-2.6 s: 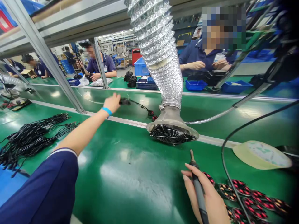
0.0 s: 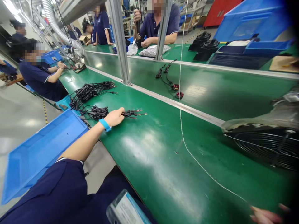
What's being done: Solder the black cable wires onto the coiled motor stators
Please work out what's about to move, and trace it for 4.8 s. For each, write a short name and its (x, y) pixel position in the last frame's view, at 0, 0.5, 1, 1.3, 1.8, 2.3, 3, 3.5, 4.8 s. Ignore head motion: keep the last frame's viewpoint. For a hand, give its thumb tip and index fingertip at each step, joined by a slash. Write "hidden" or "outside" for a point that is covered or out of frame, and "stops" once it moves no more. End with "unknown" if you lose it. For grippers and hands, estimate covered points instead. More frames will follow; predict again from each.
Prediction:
solder wire: hidden hidden (213, 142) (210, 139) (214, 137) (233, 138) (231, 139) (232, 138) (181, 109)
bunch of black cables: (107, 114) (160, 161) (165, 165) (155, 165) (167, 152) (171, 159) (168, 156) (162, 169) (162, 169)
coiled black cable: hidden hidden hidden hidden hidden hidden (178, 137) (178, 127) (177, 129)
left hand: (123, 116)/(125, 116) (191, 213)/(193, 207) (164, 149)/(166, 143) (148, 152)/(148, 148) (165, 139)/(169, 130) (196, 164)/(193, 163) (177, 145)/(179, 139) (170, 129)/(172, 122) (221, 173)/(215, 169)

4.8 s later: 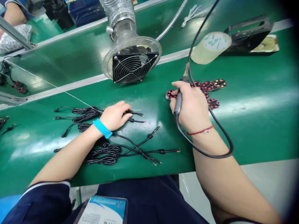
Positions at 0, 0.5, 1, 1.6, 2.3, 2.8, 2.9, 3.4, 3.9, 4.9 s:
soldering iron: (180, 97) (160, 111) (147, 113) (147, 111) (151, 113) (150, 114) (153, 112) (154, 111) (150, 111) (162, 109)
solder wire: (75, 98) (73, 99) (77, 98) (74, 102) (76, 103) (77, 102) (75, 102) (80, 101) (86, 97) (85, 96)
red-coiled motor stator: (170, 95) (140, 111) (139, 114) (139, 115) (142, 114) (142, 114) (143, 113) (142, 112) (142, 114) (146, 112)
left hand: (130, 113)/(129, 112) (132, 111)/(131, 116) (137, 112)/(133, 111) (137, 108)/(132, 117) (134, 110)/(134, 114) (135, 110)/(132, 116) (133, 106)/(131, 112) (138, 116)/(135, 116) (135, 113)/(133, 116) (136, 124)/(135, 122)
right hand: (172, 99)/(168, 85) (153, 113)/(146, 100) (139, 119)/(135, 106) (137, 120)/(135, 108) (138, 119)/(139, 105) (139, 119)/(139, 104) (140, 118)/(142, 102) (137, 118)/(143, 100) (138, 117)/(139, 103) (152, 113)/(147, 99)

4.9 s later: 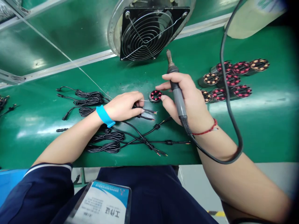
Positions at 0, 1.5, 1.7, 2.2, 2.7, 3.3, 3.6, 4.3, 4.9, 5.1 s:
soldering iron: (177, 92) (172, 94) (184, 92) (210, 94) (203, 95) (188, 99) (168, 97) (167, 97) (173, 97) (181, 98)
solder wire: (84, 73) (79, 80) (77, 80) (82, 80) (85, 82) (83, 82) (83, 80) (80, 78) (87, 75) (84, 79)
left hand: (142, 110)/(141, 108) (147, 100)/(145, 103) (141, 98)/(142, 100) (141, 95)/(142, 99) (142, 94)/(142, 98) (142, 93)/(142, 97) (142, 94)/(143, 98) (141, 93)/(141, 94) (144, 96)/(145, 100) (141, 97)/(142, 100)
right hand: (163, 98)/(160, 79) (152, 99)/(158, 79) (165, 89)/(166, 72) (184, 88)/(179, 92) (182, 89)/(176, 94) (163, 93)/(162, 76) (150, 96)/(150, 82) (150, 98)/(148, 83) (150, 96)/(152, 80) (157, 93)/(157, 80)

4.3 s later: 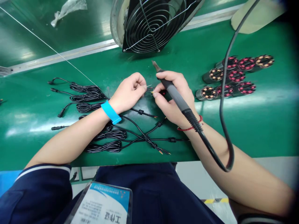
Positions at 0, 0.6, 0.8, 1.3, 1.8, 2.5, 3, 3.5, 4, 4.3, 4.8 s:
soldering iron: (173, 92) (180, 92) (188, 93) (224, 95) (217, 98) (211, 91) (179, 101) (175, 97) (184, 93) stops
solder wire: (77, 70) (85, 66) (82, 71) (87, 75) (89, 78) (89, 77) (87, 76) (85, 73) (94, 67) stops
left hand: (143, 88)/(144, 89) (147, 92)/(149, 96) (144, 92)/(146, 95) (144, 96)/(145, 100) (145, 95)/(145, 100) (144, 94)/(146, 100) (146, 93)/(146, 98) (147, 89)/(148, 94) (153, 89)/(153, 92) (152, 91)/(154, 94) (151, 91)/(153, 93)
right hand: (154, 94)/(154, 77) (155, 91)/(158, 74) (162, 88)/(164, 74) (201, 88)/(189, 89) (194, 92)/(181, 94) (178, 90)/(179, 73) (157, 95)/(152, 82) (153, 94)/(154, 79) (157, 93)/(159, 78) stops

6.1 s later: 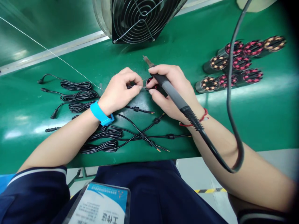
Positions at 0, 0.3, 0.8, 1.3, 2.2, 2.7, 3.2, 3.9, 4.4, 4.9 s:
soldering iron: (172, 92) (173, 87) (213, 81) (211, 86) (212, 81) (165, 88) (164, 92) (168, 88) (173, 86) (174, 83)
solder wire: (77, 71) (78, 72) (80, 72) (83, 74) (83, 75) (73, 71) (66, 75) (55, 68) outside outside
coiled black cable: (77, 86) (77, 86) (78, 86) (79, 86) (79, 86) (77, 86) (77, 85) (76, 86) (74, 91) (50, 75)
red-coiled motor stator: (152, 83) (152, 84) (153, 84) (153, 84) (153, 84) (153, 83) (153, 90) (152, 90) (163, 84) (112, 61)
left hand: (137, 87)/(140, 90) (137, 87)/(141, 91) (140, 85)/(142, 90) (141, 85)/(141, 90) (139, 86)/(141, 89) (137, 88)/(141, 83) (142, 87)/(141, 90) (145, 85)/(144, 93) (79, 57)/(80, 59) (58, 82)/(48, 83)
right hand: (148, 92)/(147, 74) (150, 86)/(147, 70) (179, 78)/(176, 69) (186, 81)/(175, 87) (186, 78)/(178, 72) (147, 92)/(145, 72) (149, 95)/(144, 74) (153, 87)/(150, 68) (154, 89)/(158, 68) (155, 87)/(160, 64)

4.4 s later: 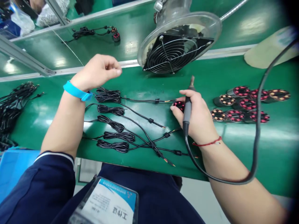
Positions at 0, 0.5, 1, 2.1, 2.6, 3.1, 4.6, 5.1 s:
soldering iron: (188, 109) (188, 107) (185, 111) (197, 108) (179, 108) (171, 111) (182, 113) (198, 110)
solder wire: (75, 54) (84, 58) (93, 61) (105, 68) (102, 74) (106, 75) (109, 79) (111, 78)
coiled black cable: (108, 95) (93, 81) (86, 79) stops
red-coiled motor stator: (179, 106) (141, 81) stops
copper-coiled motor stator: (218, 114) (218, 114) (218, 114) (188, 103) (168, 106) (163, 108) (170, 108) (174, 106)
left hand: (120, 74)/(120, 75) (95, 86)/(88, 85) (149, 98)/(150, 97) (153, 107)/(152, 110) (154, 102)/(153, 103) (154, 108)/(150, 113) (156, 100)/(154, 104) (157, 109)/(157, 110)
right hand: (170, 108)/(176, 93) (172, 106)/(179, 90) (167, 110)/(171, 94) (188, 106)/(187, 96) (162, 109)/(169, 97) (156, 111)/(163, 100) (167, 115)/(168, 98) (179, 106)/(181, 90)

